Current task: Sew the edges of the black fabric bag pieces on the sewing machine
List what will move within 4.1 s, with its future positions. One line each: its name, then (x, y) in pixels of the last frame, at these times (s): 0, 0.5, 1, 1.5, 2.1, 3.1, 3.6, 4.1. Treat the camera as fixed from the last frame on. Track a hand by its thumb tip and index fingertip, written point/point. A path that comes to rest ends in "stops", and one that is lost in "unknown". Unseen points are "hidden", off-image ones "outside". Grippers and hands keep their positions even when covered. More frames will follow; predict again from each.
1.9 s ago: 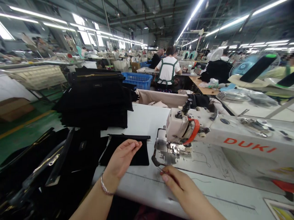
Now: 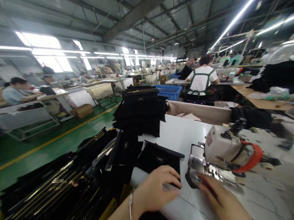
black zippered fabric pouch: (125, 151) (124, 150) (145, 173) (169, 181) (188, 160) (181, 155) (185, 149) (187, 149)
pink thread snips: (195, 177) (236, 200) outside stops
left hand: (175, 187)/(176, 183) (118, 144)/(115, 141) (136, 161)/(134, 153) (162, 167)/(158, 159) (196, 174)/(206, 170) (192, 192)/(207, 179) (188, 170)/(194, 166) (196, 178)/(205, 174)

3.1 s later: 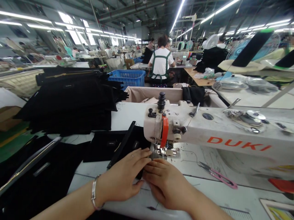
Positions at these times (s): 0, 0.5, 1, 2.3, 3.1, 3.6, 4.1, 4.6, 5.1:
black zippered fabric pouch: (133, 144) (137, 137) (141, 135) (144, 147) (142, 145) (144, 141) (141, 133) (140, 126) (139, 126)
left hand: (140, 178)/(153, 160) (137, 157)/(144, 151) (148, 160)/(156, 154) (135, 144)/(141, 139) (87, 143)/(89, 134) (149, 163)/(154, 163) (151, 156)/(155, 156) (152, 145)/(156, 147) (151, 145)/(156, 147)
right hand: (150, 184)/(142, 180) (152, 186)/(145, 184) (162, 166)/(156, 163) (165, 166)/(156, 161) (165, 166)/(156, 164) (167, 167)/(157, 166) (165, 165)/(157, 157) stops

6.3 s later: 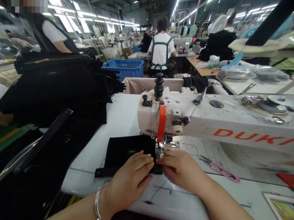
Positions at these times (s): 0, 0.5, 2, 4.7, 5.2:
black zippered fabric pouch: (66, 143) (66, 143) (66, 143) (66, 143) (83, 173)
black zippered fabric pouch: (130, 153) (129, 141) (129, 131) hidden hidden
left hand: (150, 175)/(157, 165) (151, 162)/(157, 155) (154, 146)/(155, 146) outside (51, 185)/(58, 179)
right hand: (165, 164)/(156, 165) (165, 160)/(154, 153) (163, 152)/(156, 149) unknown

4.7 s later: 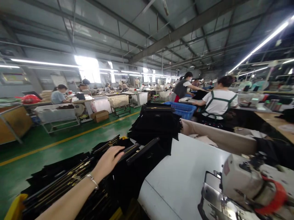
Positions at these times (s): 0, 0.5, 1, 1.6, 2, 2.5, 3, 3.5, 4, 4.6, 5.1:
black zippered fabric pouch: (145, 162) (171, 191) outside outside (181, 206) (186, 191) (186, 191) (186, 191) (188, 191) (189, 190) (192, 185)
left hand: (122, 152)/(124, 148) (168, 187)/(165, 185) outside outside (206, 197)/(205, 194) (217, 212)/(229, 210) (215, 212)/(228, 210) (215, 210)/(227, 210) outside outside outside

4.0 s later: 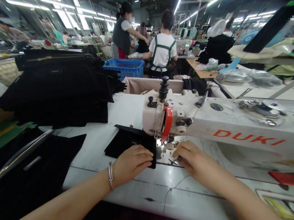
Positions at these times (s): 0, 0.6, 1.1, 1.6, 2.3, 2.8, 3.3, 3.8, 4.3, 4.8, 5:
black zippered fabric pouch: (130, 145) (131, 144) (133, 139) (133, 139) (132, 139) (131, 128) (131, 123) (137, 179) (135, 173) (137, 161) (137, 160)
pink thread snips: (180, 161) (217, 168) stops
left hand: (151, 164)/(155, 162) (151, 162)/(158, 158) (149, 158)/(157, 156) (151, 162)/(157, 161) (151, 161)/(156, 161) (153, 148)/(155, 148) (152, 139)/(154, 139) (149, 153)/(156, 148) (147, 153)/(156, 144) (138, 199)/(149, 192) (137, 193)/(147, 190)
right hand: (182, 158)/(175, 158) (158, 173)/(153, 172) (160, 169)/(154, 164) (161, 169)/(155, 166) (163, 168)/(155, 162) (162, 164)/(155, 152) (162, 164)/(155, 152) (162, 164)/(154, 152) (162, 164)/(154, 152) (165, 198)/(161, 202) (157, 205)/(153, 202)

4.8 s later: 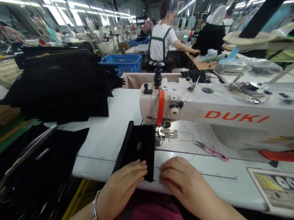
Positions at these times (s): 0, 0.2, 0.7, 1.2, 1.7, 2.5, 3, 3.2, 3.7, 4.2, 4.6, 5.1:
black zippered fabric pouch: (138, 150) (139, 149) (138, 151) (139, 150) (139, 144) (140, 140) (140, 128) (140, 122) (138, 113) (136, 110) (125, 135) (126, 135)
left hand: (140, 179)/(149, 173) (139, 174)/(148, 172) (144, 180)/(152, 179) (145, 181)/(152, 179) (145, 171)/(154, 170) (147, 168)/(153, 166) (149, 149)/(154, 148) (149, 142)/(154, 141) (151, 130)/(154, 131) (151, 130)/(154, 129) (151, 140)/(154, 135) (151, 142)/(155, 134)
right hand: (164, 178)/(161, 181) (157, 184)/(154, 182) (155, 186)/(153, 186) (157, 184)/(153, 180) (159, 181)/(155, 180) (159, 177)/(152, 171) (159, 159)/(152, 153) (160, 153)/(153, 145) (161, 145)/(154, 138) (160, 144)/(154, 140) (161, 145)/(154, 141) (162, 145)/(155, 142)

